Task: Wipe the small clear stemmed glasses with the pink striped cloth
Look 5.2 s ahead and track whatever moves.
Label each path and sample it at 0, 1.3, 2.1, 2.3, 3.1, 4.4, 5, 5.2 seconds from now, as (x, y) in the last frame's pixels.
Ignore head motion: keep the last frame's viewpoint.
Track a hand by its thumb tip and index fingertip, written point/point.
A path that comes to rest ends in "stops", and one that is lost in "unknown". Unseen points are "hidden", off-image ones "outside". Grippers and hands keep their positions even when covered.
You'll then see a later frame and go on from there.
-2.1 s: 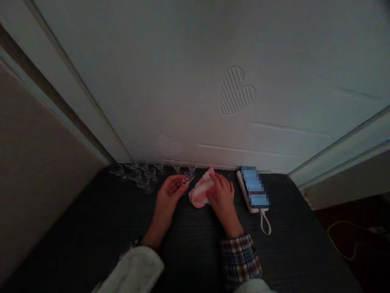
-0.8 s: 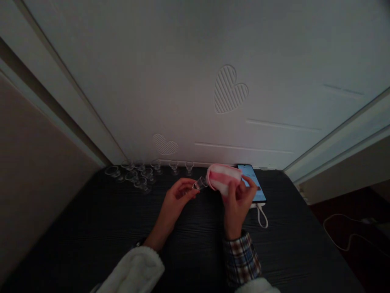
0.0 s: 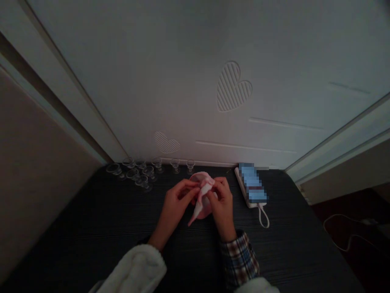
pink striped cloth: (202, 195) (211, 195) (206, 199) (205, 200) (219, 200) stops
small clear stemmed glass: hidden (201, 189) (200, 187) (198, 188) (209, 193) (207, 190) stops
left hand: (199, 190)/(199, 189) (203, 194)/(202, 188) (195, 189)/(196, 194) (195, 186)/(195, 196) (209, 203)/(206, 198) (202, 190)/(202, 201) (208, 198)/(207, 190) (208, 196)/(206, 191)
right hand: (207, 190)/(204, 189) (216, 185)/(216, 190) (207, 189)/(209, 192) (206, 191)/(209, 194) (219, 192)/(222, 194) stops

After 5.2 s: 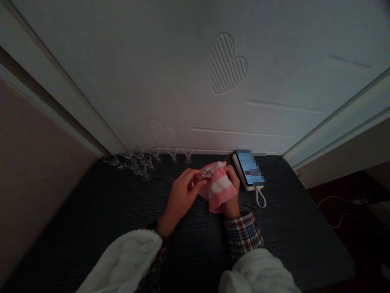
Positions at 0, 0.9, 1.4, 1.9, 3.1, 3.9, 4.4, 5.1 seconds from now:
left hand: (206, 181)/(204, 177) (203, 181)/(203, 172) (204, 180)/(202, 184) (200, 175)/(201, 172) (206, 182)/(204, 174) (204, 178)/(202, 174) (204, 179)/(203, 176) (203, 178)/(199, 167)

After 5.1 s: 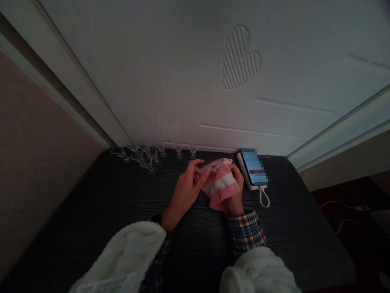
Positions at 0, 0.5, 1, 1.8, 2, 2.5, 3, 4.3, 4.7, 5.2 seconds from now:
pink striped cloth: (221, 182) (221, 183) (221, 184) (221, 183) (221, 183) (220, 183) (221, 182) (214, 188) (217, 187) (221, 185)
small clear stemmed glass: (210, 170) (210, 171) (211, 171) (209, 172) (211, 172) (209, 171) (210, 170) hidden (206, 175) (206, 177)
left hand: (208, 174)/(205, 163) (209, 177)/(207, 168) (209, 174)/(205, 182) (209, 177)/(208, 170) (210, 177)/(208, 174) (209, 174)/(208, 172) (213, 179)/(212, 171) (204, 181)/(209, 178) (208, 179)/(210, 174) (210, 179)/(212, 173)
right hand: (221, 172)/(224, 173) (223, 171)/(225, 173) (221, 171)/(224, 174) (222, 172)/(225, 173) (222, 171)/(225, 174) (220, 173)/(223, 174) (223, 170)/(223, 170) (208, 174)/(210, 171) (213, 173)/(214, 171) (216, 174)/(217, 169)

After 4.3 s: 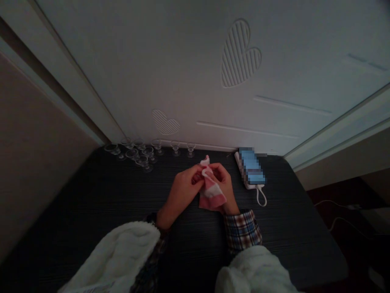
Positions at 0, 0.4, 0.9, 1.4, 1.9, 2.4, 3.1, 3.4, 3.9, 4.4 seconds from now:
pink striped cloth: (211, 187) (214, 186) (218, 184) (219, 187) (219, 184) (214, 185) (209, 186) (207, 186) (209, 183) (207, 183)
left hand: (201, 181)/(206, 177) (205, 179)/(207, 174) (207, 178)/(209, 173) (208, 179)/(207, 171) (208, 179)/(202, 167) (205, 175)/(203, 165) (204, 174)/(201, 165) (202, 172)/(199, 163) (203, 173)/(199, 164) (205, 174)/(198, 166)
right hand: (205, 173)/(207, 170) (210, 172)/(212, 171) (213, 173)/(214, 168) (214, 168)/(210, 169) (218, 169)/(217, 169) (216, 167)/(211, 170) (221, 165)/(205, 167) (212, 170)/(208, 165) (219, 168)/(213, 161) (207, 176)/(205, 167)

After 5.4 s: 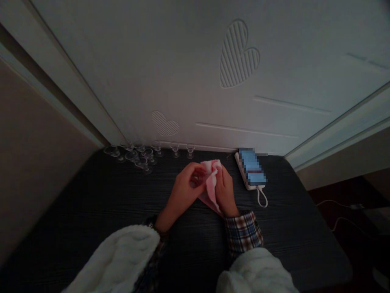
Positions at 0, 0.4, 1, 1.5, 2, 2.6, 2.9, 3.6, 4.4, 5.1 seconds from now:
pink striped cloth: (211, 184) (210, 185) (215, 183) (209, 187) (210, 182) (211, 181) (211, 181) (209, 182) (206, 188) (204, 192)
left hand: (205, 183)/(206, 174) (205, 183)/(207, 182) (206, 186)/(213, 175) (207, 177)/(204, 177) (205, 175)/(201, 172) (196, 167)/(201, 166) (206, 176)/(199, 167) (207, 177)/(203, 168) (204, 175)/(204, 168) (203, 177)/(205, 168)
right hand: (218, 169)/(209, 170) (218, 170)/(212, 175) (226, 168)/(217, 174) (218, 172)/(213, 181) (220, 171)/(216, 179) (221, 168)/(219, 171) (221, 168)/(223, 166) (213, 172)/(211, 169) (208, 174)/(208, 169) (210, 173)/(212, 175)

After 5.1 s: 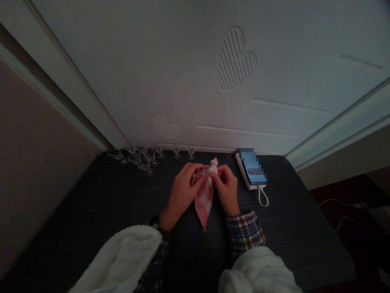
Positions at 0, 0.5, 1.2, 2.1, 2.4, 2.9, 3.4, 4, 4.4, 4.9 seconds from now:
left hand: (204, 177)/(207, 169) (204, 177)/(204, 170) (204, 177)/(205, 170) (205, 176)/(203, 172) (201, 173)/(199, 167) (203, 175)/(200, 168) (203, 174)/(201, 172) (203, 176)/(204, 170) stops
right hand: (211, 173)/(214, 175) (212, 173)/(214, 175) (212, 173)/(214, 176) (211, 173)/(212, 174) (212, 173)/(209, 169) (213, 173)/(209, 170) stops

